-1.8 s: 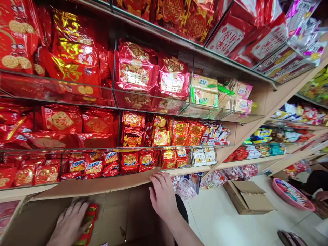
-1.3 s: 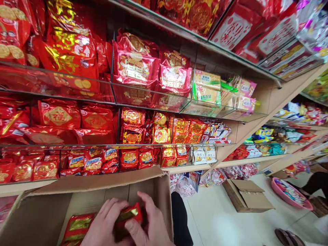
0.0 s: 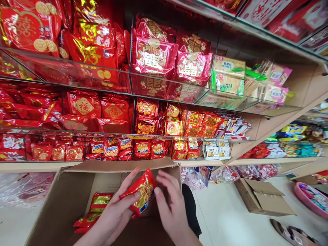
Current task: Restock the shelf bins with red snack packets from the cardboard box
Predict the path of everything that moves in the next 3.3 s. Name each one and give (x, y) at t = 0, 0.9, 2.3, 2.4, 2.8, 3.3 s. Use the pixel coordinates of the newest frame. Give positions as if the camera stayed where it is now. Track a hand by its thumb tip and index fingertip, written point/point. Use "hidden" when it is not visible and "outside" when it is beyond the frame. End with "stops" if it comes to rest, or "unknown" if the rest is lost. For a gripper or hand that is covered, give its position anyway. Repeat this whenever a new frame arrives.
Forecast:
red and gold snack packet: (140, 192) (178, 169) (173, 143) (173, 142) (174, 141) (176, 143)
left hand: (139, 190)/(137, 169) (169, 167)/(165, 164) (168, 138)/(165, 135) (168, 138)/(164, 135) (168, 138)/(166, 132) (167, 137)/(168, 132)
right hand: (156, 194)/(154, 180) (180, 172)/(185, 164) (184, 167)/(182, 168) (184, 167)/(182, 168) (183, 166)/(181, 167) (181, 166)/(178, 166)

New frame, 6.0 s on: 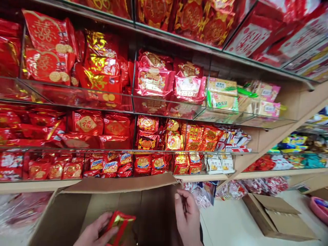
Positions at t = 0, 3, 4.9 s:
red and gold snack packet: (119, 228) (158, 216) (144, 158)
right hand: (174, 196)/(175, 191) (169, 218)/(167, 209) (175, 202)/(172, 200)

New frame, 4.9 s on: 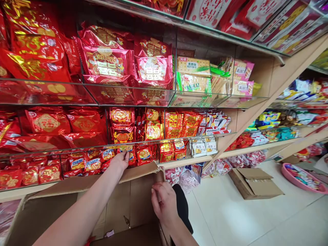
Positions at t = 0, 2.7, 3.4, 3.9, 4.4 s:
red and gold snack packet: (144, 154) (144, 154) (144, 154) (164, 155) (156, 153)
left hand: (121, 147)/(124, 148) (122, 152)/(123, 151) (139, 156)/(138, 157) (143, 162)/(139, 163) (137, 161)/(137, 160)
right hand: (155, 191)/(151, 190) (152, 194)/(149, 193) (147, 157)/(151, 150) (163, 159)/(166, 151) (160, 156)/(157, 147)

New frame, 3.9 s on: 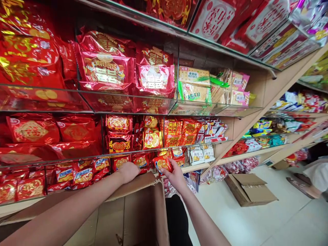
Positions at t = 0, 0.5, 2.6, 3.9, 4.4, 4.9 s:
red and gold snack packet: (162, 164) (154, 161) (138, 166) stops
right hand: (162, 168)/(165, 160) (159, 165)/(155, 155) unknown

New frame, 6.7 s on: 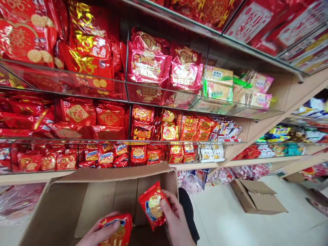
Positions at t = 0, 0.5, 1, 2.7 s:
red and gold snack packet: (153, 205) (142, 198) (169, 193) hidden
red and gold snack packet: (116, 230) hidden hidden (136, 150)
right hand: (158, 204)/(156, 197) (148, 212)/(147, 205) (174, 198)/(173, 194) unknown

